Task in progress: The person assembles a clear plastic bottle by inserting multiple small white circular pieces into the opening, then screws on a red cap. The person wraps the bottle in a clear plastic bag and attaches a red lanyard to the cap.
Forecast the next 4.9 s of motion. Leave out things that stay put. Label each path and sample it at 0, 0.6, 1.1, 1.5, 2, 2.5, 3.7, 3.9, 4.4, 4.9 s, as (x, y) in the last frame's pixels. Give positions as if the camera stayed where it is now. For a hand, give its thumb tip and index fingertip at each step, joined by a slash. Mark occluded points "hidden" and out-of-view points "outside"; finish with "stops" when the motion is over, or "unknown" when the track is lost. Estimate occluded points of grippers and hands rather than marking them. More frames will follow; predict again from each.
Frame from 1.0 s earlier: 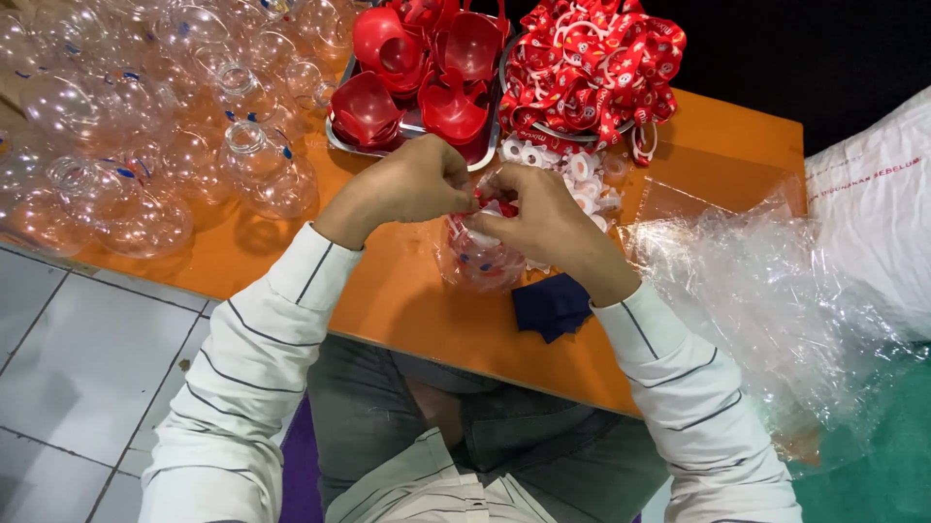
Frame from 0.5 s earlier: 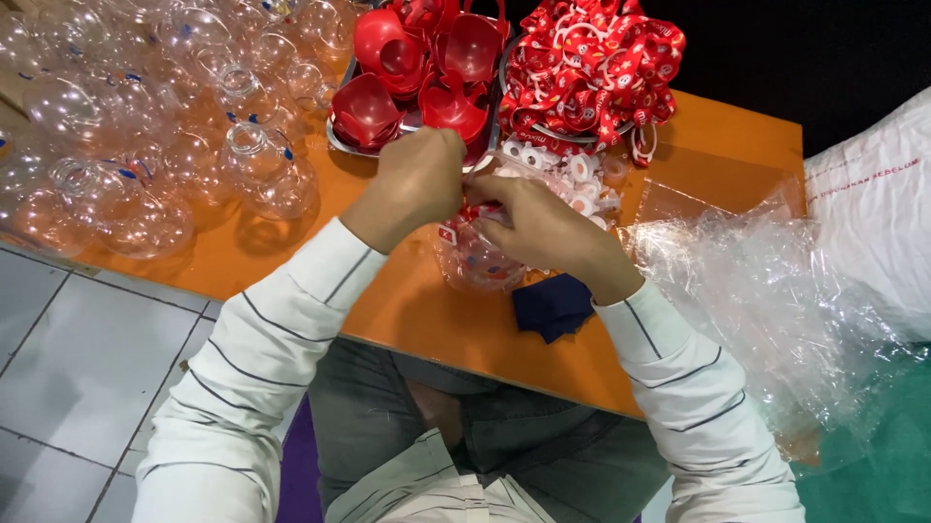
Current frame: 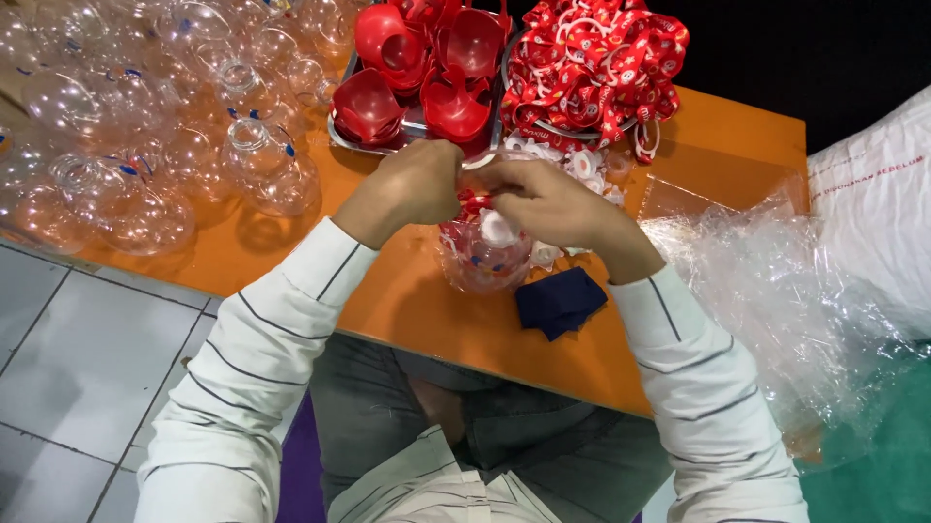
clear bottle with red lanyard in a clear plastic bag: (486, 245) (490, 245) (494, 241) (488, 245) (498, 241) (499, 228) (519, 234) (520, 233) (509, 232) (496, 226)
left hand: (446, 206)/(448, 191) (465, 190)/(458, 202) (467, 175)/(451, 196) (452, 170)/(447, 185) (440, 218)/(485, 193) (445, 197)/(448, 197) (503, 231)/(502, 232) (506, 230)/(508, 206) (480, 229)/(481, 132) (463, 196)/(478, 198)
right hand: (491, 203)/(466, 184) (484, 197)/(498, 214) (465, 270)/(462, 202) (478, 263)/(461, 205) (566, 208)/(554, 197) (589, 189)/(568, 194) (556, 187)/(548, 188) (572, 198)/(563, 197) (521, 229)/(548, 168) (533, 212)/(526, 214)

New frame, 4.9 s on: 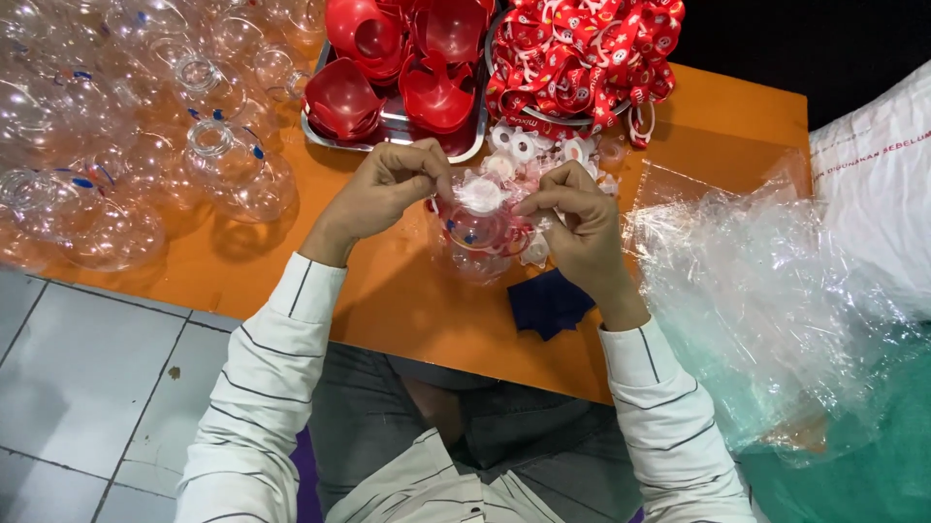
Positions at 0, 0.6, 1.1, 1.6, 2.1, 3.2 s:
clear bottle with red lanyard in a clear plastic bag: (479, 228) (495, 217) (632, 171) (679, 48) (650, 2) (793, 106)
left hand: (445, 192)/(461, 194) (451, 200)/(432, 168) (535, 141)/(535, 159) (652, 26)/(652, 27) (630, 3)/outside (427, 324)/(431, 302)
right hand: (521, 207)/(514, 210) (492, 243)/(508, 251) (569, 207)/(595, 196) (670, 87)/(696, 67) (659, 48)/(673, 23) (437, 381)/(439, 351)

